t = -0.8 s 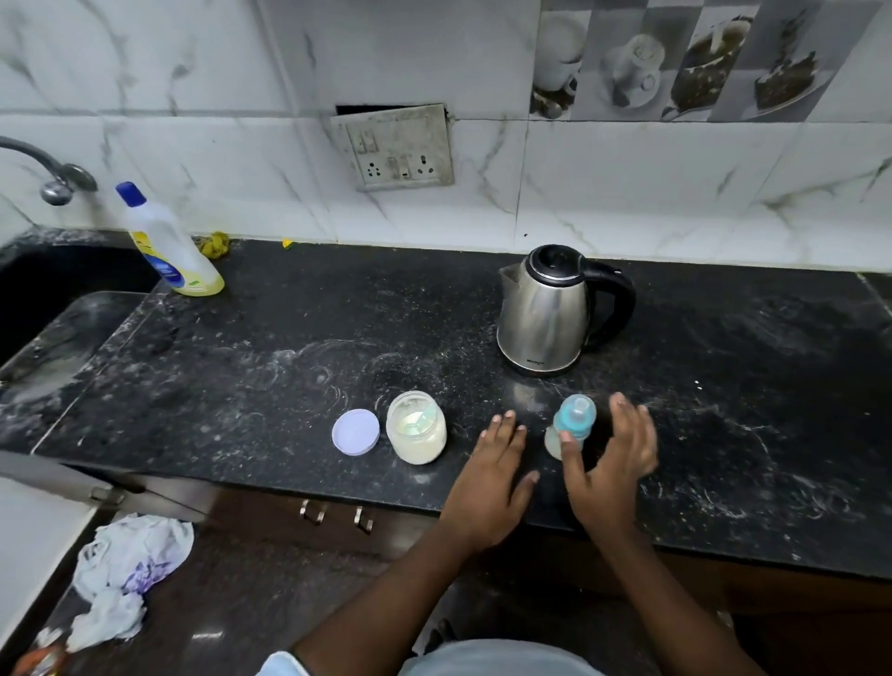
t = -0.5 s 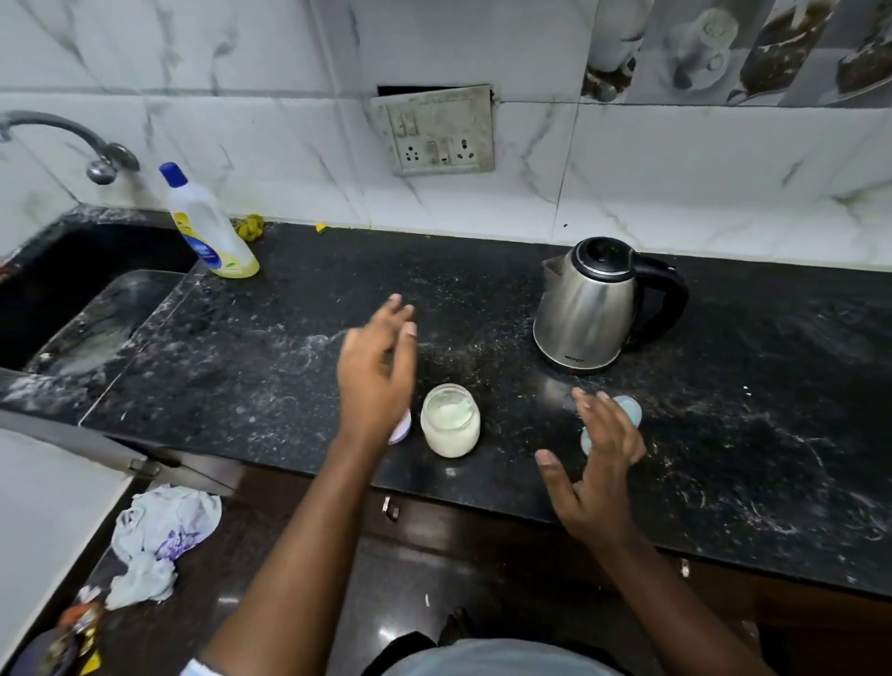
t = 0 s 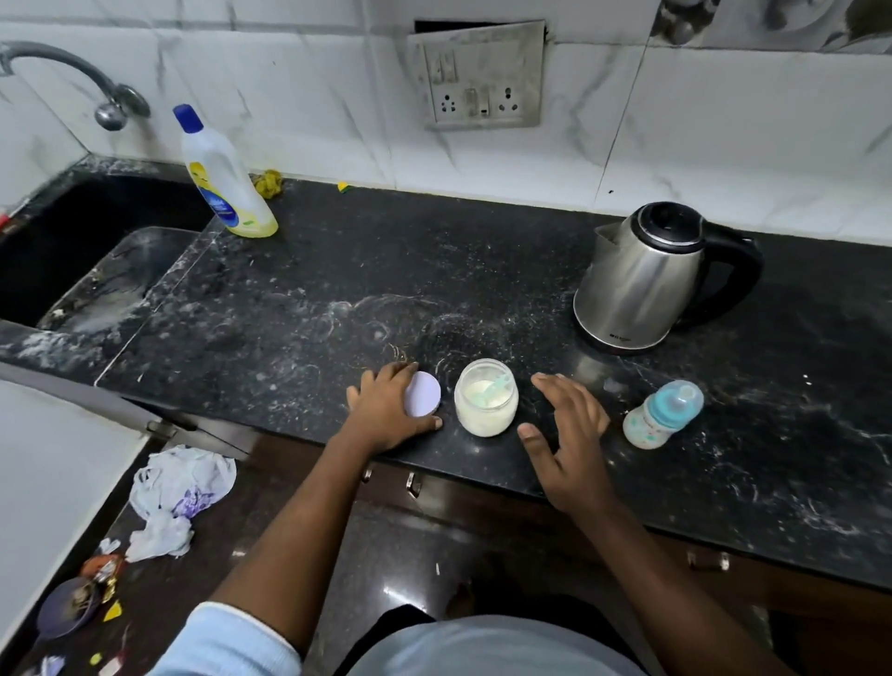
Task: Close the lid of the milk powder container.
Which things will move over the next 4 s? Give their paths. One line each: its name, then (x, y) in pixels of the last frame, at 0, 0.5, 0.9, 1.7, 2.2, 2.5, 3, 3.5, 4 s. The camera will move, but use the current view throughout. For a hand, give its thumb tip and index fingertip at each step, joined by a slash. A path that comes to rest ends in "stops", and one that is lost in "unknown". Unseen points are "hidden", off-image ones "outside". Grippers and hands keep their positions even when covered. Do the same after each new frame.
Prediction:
round lavender lid: (420, 394) (499, 338) (521, 346) (483, 382) stops
left hand: (443, 420)/(415, 363) (502, 383)/(484, 310) (496, 420)/(459, 324) (496, 427)/(478, 362) (493, 421)/(478, 368) (497, 426)/(479, 362) (492, 423)/(483, 370) (485, 423)/(482, 374) (490, 429)/(487, 370)
right hand: (525, 422)/(533, 376) (498, 352)/(503, 305) (506, 373)/(511, 303) (457, 409)/(487, 355) (489, 419)/(456, 358) (464, 393)/(502, 360) (462, 406)/(459, 350) (472, 413)/(445, 376) (471, 411)/(464, 352)

